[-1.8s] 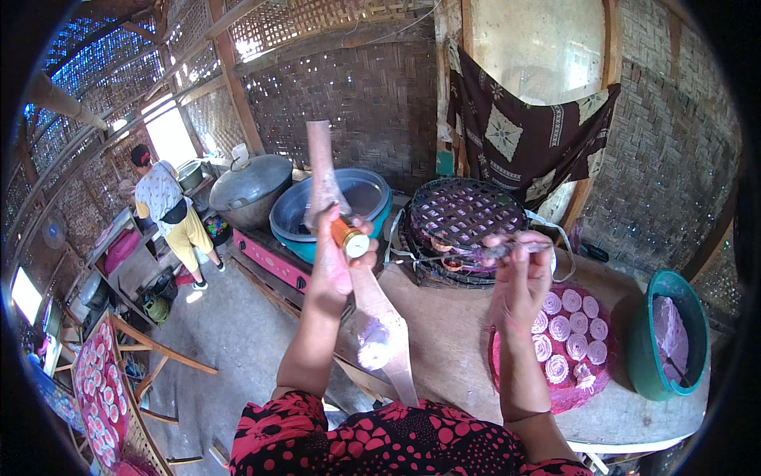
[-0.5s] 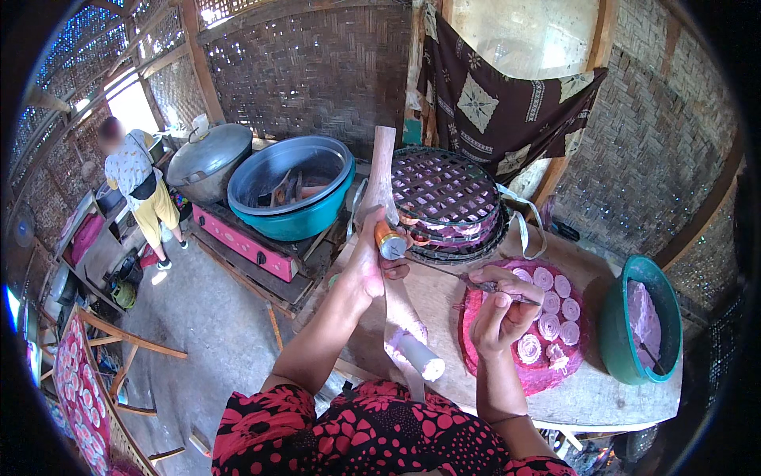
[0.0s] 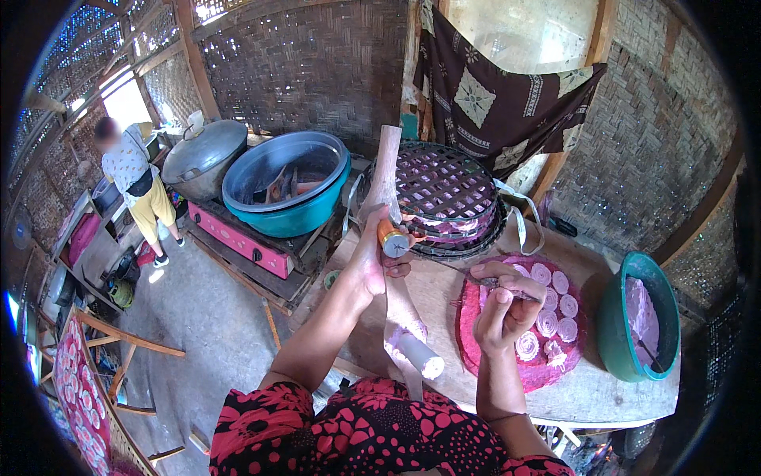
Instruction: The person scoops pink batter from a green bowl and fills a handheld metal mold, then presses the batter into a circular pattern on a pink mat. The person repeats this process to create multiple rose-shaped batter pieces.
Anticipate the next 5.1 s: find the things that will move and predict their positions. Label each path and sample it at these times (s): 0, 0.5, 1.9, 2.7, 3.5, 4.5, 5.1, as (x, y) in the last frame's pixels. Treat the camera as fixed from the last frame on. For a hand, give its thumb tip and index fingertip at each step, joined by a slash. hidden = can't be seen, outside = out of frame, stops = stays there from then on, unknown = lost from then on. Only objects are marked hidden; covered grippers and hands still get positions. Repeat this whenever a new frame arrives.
wooden-handled brass dough press with plunger: (391, 237) (394, 241) (407, 240) stops
thin metal pick: (458, 271) (510, 282) (473, 276) (471, 285) (475, 282) (453, 293) (464, 282)
left hand: (382, 203)/(399, 232) (387, 209)/(404, 234) (402, 208)/(416, 235) stops
right hand: (495, 289)/(508, 281) (544, 303)/(552, 293) (510, 295)/(522, 289) (507, 304)/(520, 296) (503, 306)/(515, 297) (482, 313)/(493, 313) (492, 306)/(503, 304)

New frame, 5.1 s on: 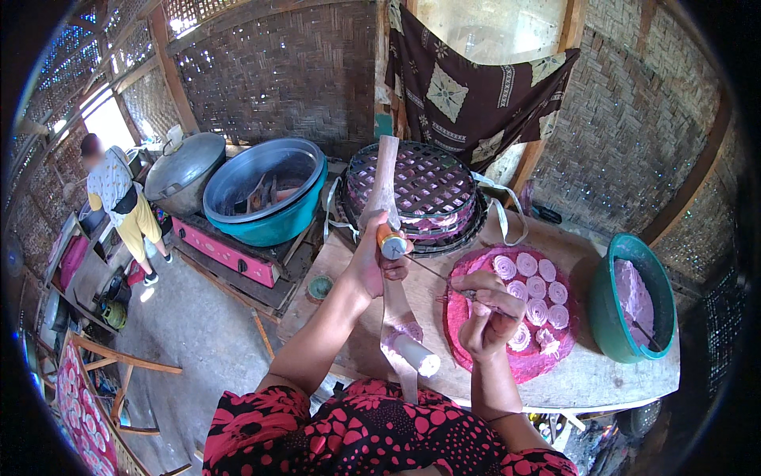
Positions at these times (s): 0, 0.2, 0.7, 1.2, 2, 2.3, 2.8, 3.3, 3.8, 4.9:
wooden-handled brass dough press with plunger: (390, 240) (390, 241) (389, 242) (390, 239) (393, 240) (393, 241) (394, 243) (395, 241) (361, 185) (382, 220)
thin metal pick: (440, 277) (451, 280) (445, 275) (442, 274) (453, 271) (450, 270) (457, 274) (448, 276) (586, 283) hidden
left hand: (383, 211)/(398, 236) (383, 211)/(399, 237) (382, 211)/(398, 237) (381, 209)/(397, 236) (385, 209)/(400, 237) (386, 211)/(400, 239) (388, 213)/(402, 239) (388, 212)/(401, 237) (386, 184)/(381, 175) (398, 197)/(393, 189)
right hand: (472, 300)/(482, 297) (480, 300)/(495, 301) (477, 297)/(490, 291) (479, 293)/(490, 288) (484, 293)/(495, 287) (482, 292)/(494, 287) (484, 296)/(498, 290) (485, 299)/(495, 293) (649, 331)/(651, 309) (429, 270)/(440, 240)

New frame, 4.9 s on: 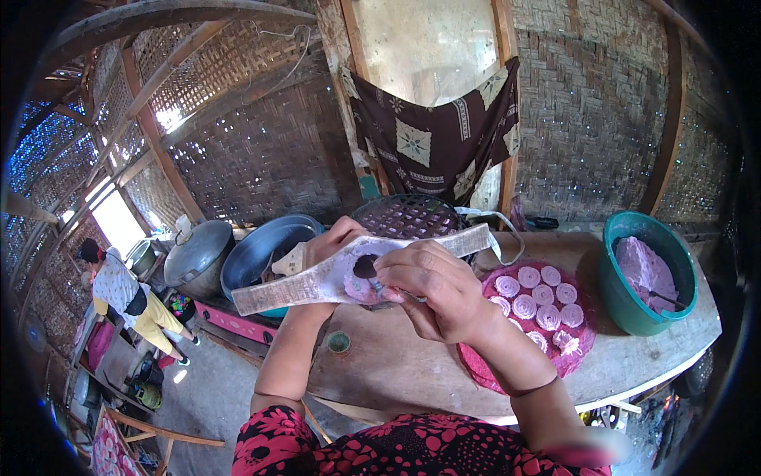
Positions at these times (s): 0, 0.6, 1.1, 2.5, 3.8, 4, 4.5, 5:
wooden-handled brass dough press with plunger: (361, 271) (360, 270) (356, 269) (188, 408) (197, 461) (239, 384) (353, 324) (416, 294)
metal batter spatula: (664, 297) (664, 297) (664, 297) (664, 297) (664, 297) (664, 297) (664, 297) (652, 285)
left hand: (370, 250)/(365, 245) (368, 255)/(364, 245) (365, 254)/(358, 246) (179, 394)/(172, 389) (183, 454)/(185, 454) (226, 374)/(224, 370) (373, 314)/(351, 304) (424, 305)/(420, 274)
right hand: (390, 301)/(382, 275) (385, 295)/(379, 273) (379, 297)/(372, 272) (356, 307)/(352, 308) (345, 410)/(346, 417) (421, 451)/(406, 451) (599, 362)/(594, 355) (665, 291)/(663, 291)

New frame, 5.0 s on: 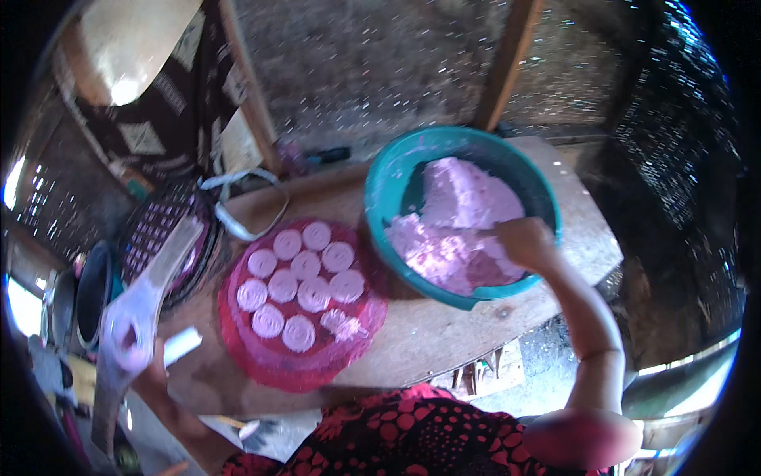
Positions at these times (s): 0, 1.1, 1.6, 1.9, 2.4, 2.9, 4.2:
wooden-handled brass dough press with plunger: (133, 333) (177, 343) (196, 335) (145, 291) (173, 282) (160, 281) (161, 305)
metal batter spatula: (476, 232) (374, 322) (386, 335) (362, 335) (186, 272) (169, 276) (164, 316)
misshapen lump of pink batter: (341, 325) (341, 325) (354, 318) (311, 302) (162, 233) (161, 263) (180, 288)
left hand: (149, 337)/(128, 315) (181, 327)/(166, 323) (203, 325)/(196, 318) (172, 301)/(156, 279) (185, 276)/(172, 266) (155, 281)/(143, 291) (153, 302)/(142, 304)
right hand: (502, 238)/(500, 236) (404, 346)/(399, 325) (409, 349)/(402, 346) (394, 351)/(374, 345) (237, 312)/(207, 284) (209, 269)/(187, 257) (196, 313)/(187, 299)

